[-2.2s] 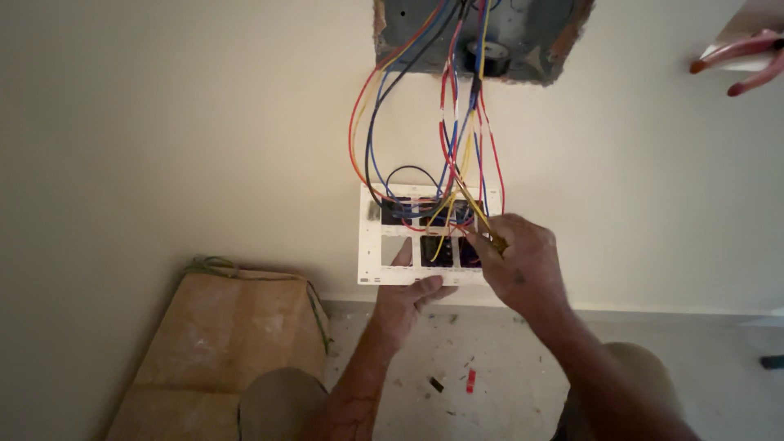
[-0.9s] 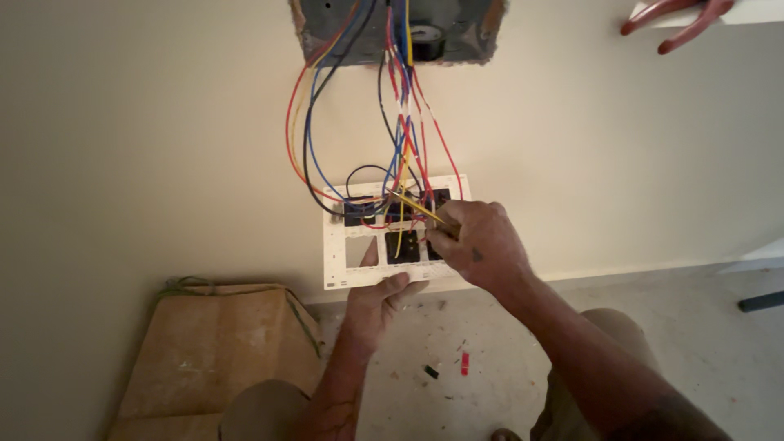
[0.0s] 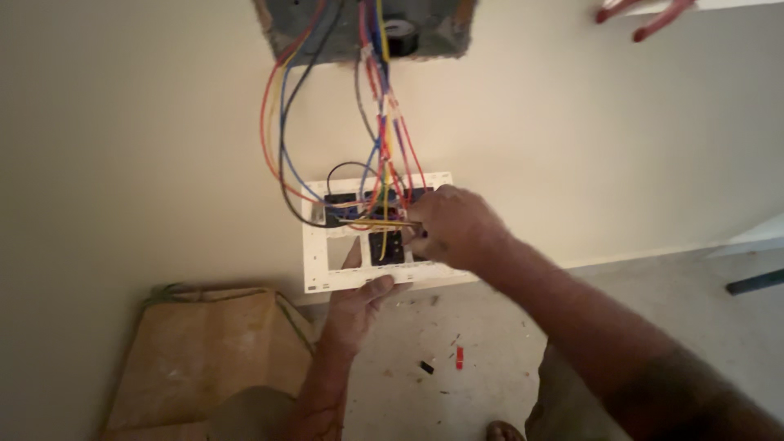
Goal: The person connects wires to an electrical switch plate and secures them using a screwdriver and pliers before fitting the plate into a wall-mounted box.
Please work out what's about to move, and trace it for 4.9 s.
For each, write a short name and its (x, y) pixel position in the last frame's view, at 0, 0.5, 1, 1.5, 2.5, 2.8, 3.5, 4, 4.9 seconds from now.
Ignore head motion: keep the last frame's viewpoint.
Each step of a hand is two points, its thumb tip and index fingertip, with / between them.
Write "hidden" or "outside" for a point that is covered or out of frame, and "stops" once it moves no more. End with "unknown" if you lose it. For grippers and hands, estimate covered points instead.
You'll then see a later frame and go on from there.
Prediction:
white switch plate: (381, 233) (376, 232) (374, 232) (370, 235) (362, 235) stops
yellow screwdriver: (388, 224) (387, 242) (403, 223) (398, 221) (387, 227) (400, 223) (386, 236) (396, 226) (392, 236)
left hand: (387, 278)/(385, 232) (386, 278)/(381, 231) (382, 277)/(379, 228) (379, 279)/(378, 229) (378, 282)/(365, 230) (376, 283)/(365, 231) (381, 284)/(368, 232) stops
right hand: (409, 243)/(421, 232) (409, 243)/(421, 242) (401, 239)/(420, 236) (404, 235)/(426, 232) (401, 242)/(413, 236) (395, 240)/(402, 238) (399, 245)/(416, 236) (400, 249)/(399, 242) (398, 253)/(418, 247)

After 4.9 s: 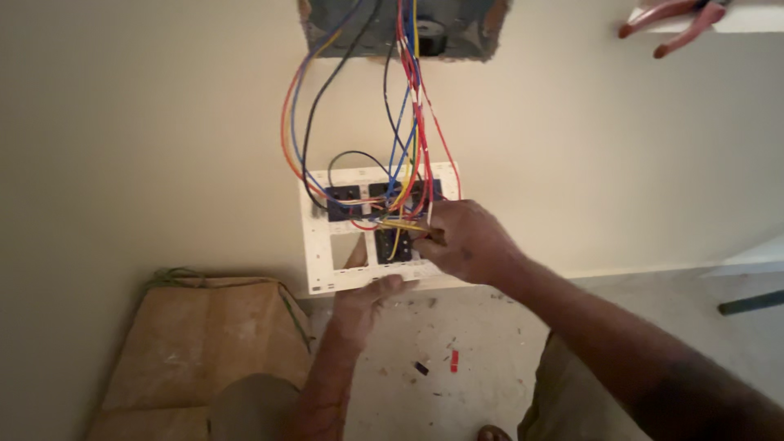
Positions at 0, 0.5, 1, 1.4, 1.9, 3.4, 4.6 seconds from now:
yellow screwdriver: (412, 228) (484, 260) (451, 227) (440, 229) (419, 231) (424, 230) (398, 258)
right hand: (417, 245)/(436, 240) (506, 278)/(510, 261) (451, 240)/(462, 228) (438, 233)/(459, 232) (409, 231)/(427, 225) (437, 224)/(457, 218) (432, 238)/(426, 231)

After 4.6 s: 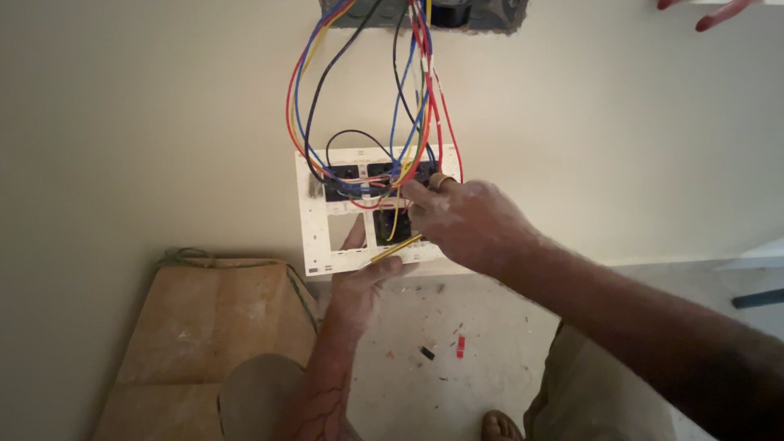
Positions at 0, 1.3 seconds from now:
right hand: (437, 224)/(430, 218) (419, 234)/(417, 227)

